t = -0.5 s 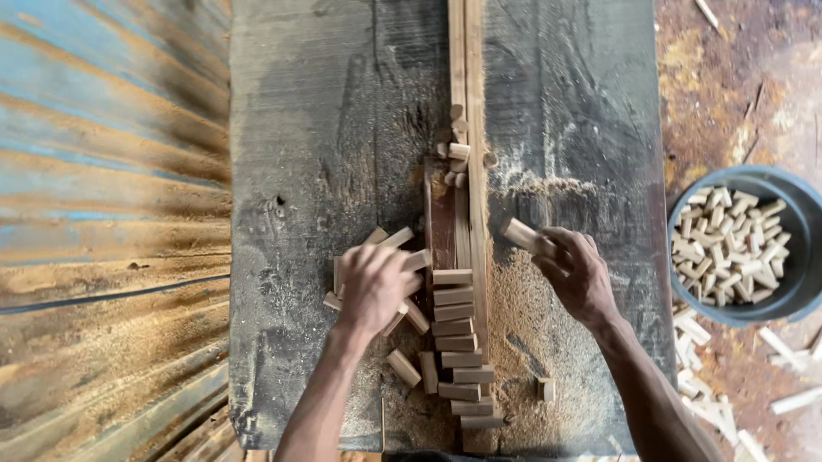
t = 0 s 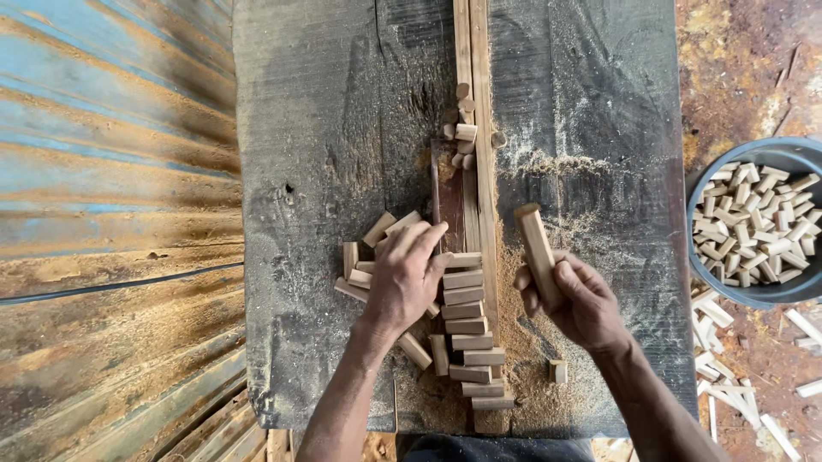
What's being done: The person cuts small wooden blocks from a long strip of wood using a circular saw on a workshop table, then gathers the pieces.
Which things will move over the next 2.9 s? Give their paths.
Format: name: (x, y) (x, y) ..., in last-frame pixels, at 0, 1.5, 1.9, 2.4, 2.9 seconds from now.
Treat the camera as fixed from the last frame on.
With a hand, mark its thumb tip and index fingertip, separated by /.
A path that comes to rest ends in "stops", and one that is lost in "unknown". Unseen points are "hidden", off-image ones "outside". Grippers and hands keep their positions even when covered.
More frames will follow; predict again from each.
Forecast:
short wooden strip: (538, 255) (480, 201) (515, 174) hidden hidden
small cut wooden block: hidden hidden (463, 191) (428, 315) (451, 382)
small wooden offcut: (557, 371) (557, 371) (557, 371) (586, 415) (616, 460)
left hand: (448, 260)/(443, 234) (453, 218)/(452, 205) (455, 209)/(455, 197) (428, 343)/(422, 314) (450, 413)/(455, 389)
right hand: (561, 274)/(529, 263) (502, 214)/(502, 195) (523, 194)/(528, 181) (528, 374)/(535, 338) outside

